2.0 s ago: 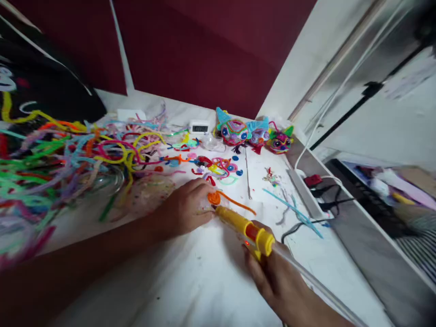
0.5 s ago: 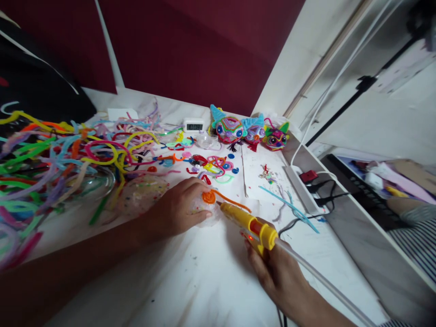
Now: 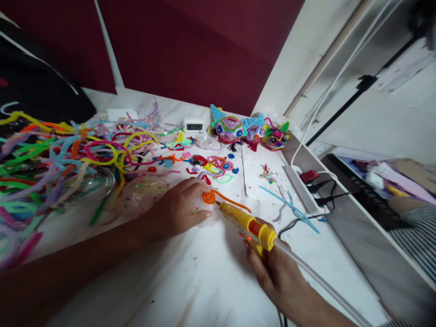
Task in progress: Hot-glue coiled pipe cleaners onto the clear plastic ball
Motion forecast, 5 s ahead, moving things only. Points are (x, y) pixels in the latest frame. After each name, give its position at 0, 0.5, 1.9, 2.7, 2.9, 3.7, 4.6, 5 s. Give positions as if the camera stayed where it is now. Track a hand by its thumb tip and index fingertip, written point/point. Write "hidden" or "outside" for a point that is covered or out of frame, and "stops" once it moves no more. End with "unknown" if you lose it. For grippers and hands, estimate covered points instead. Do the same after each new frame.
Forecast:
yellow hot glue gun: (252, 227) (250, 221) (249, 228) (246, 217) (247, 219) (264, 252) (256, 260) (256, 260)
right hand: (252, 247)/(244, 232) (250, 241)/(242, 224) (250, 245)/(242, 228) (247, 234)/(241, 233) (247, 239)/(243, 239) (259, 272)/(259, 268) (227, 209)/(220, 211) (221, 214)/(213, 215)

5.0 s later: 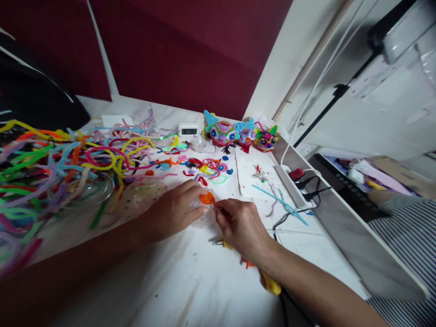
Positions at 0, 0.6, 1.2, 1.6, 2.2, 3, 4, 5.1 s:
left hand: (204, 206)/(208, 201) (203, 209)/(208, 203) (204, 212)/(208, 203) (203, 205)/(208, 201) (202, 203)/(208, 201) (201, 202)/(208, 201) (199, 199)/(205, 195) (202, 202)/(198, 197)
right hand: (218, 211)/(211, 213) (213, 211)/(206, 217) (219, 213)/(209, 221) (219, 207)/(210, 208) (212, 199)/(208, 204) (214, 199)/(213, 206) (214, 198)/(208, 189) (212, 226)/(199, 185)

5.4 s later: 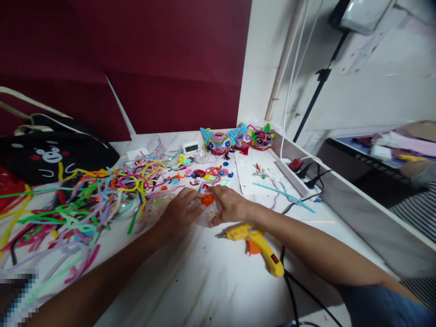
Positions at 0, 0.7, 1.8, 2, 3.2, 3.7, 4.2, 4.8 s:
yellow hot glue gun: (254, 238) (254, 238) (255, 238) (255, 237) (256, 201) (255, 209) (249, 210) (242, 212)
left hand: (204, 204)/(203, 201) (207, 204)/(210, 194) (210, 205)/(218, 199) stops
right hand: (209, 229)/(205, 195) (221, 219)/(204, 192) (271, 263)/(271, 260) (268, 263)/(269, 262) (256, 213)/(265, 211) (254, 223)/(252, 215) unknown

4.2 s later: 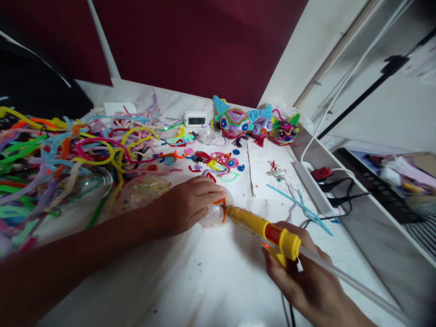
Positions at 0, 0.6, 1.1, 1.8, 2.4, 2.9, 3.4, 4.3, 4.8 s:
yellow hot glue gun: (274, 230) (266, 232) (265, 234) (260, 239) (247, 240) (241, 239) (240, 240) (244, 245) (256, 241)

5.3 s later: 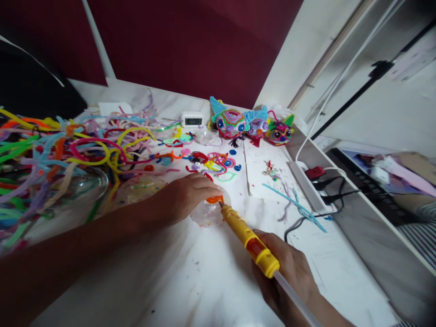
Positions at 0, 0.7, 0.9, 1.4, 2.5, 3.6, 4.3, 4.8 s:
yellow hot glue gun: (251, 242) (253, 242) (248, 245) (244, 242) (254, 238) (252, 247) (246, 247) (242, 245)
right hand: (258, 257)/(252, 238) (258, 258)/(251, 239) (255, 260)/(248, 241) (253, 256)/(246, 240) (260, 252)/(254, 235) (257, 260)/(249, 244) (253, 261)/(245, 243) (249, 255)/(243, 243)

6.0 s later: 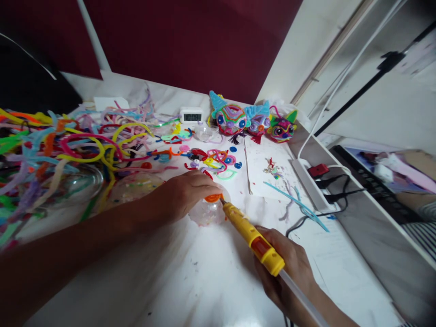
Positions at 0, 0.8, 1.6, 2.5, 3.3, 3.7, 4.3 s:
yellow hot glue gun: (255, 241) (254, 241) (245, 246) (250, 246) (257, 240) (255, 246) (251, 249)
right hand: (260, 250)/(253, 238) (260, 251)/(252, 239) (252, 257)/(244, 245) (255, 256)/(249, 243) (261, 251)/(253, 239) (260, 256)/(254, 244) (257, 256)/(249, 247)

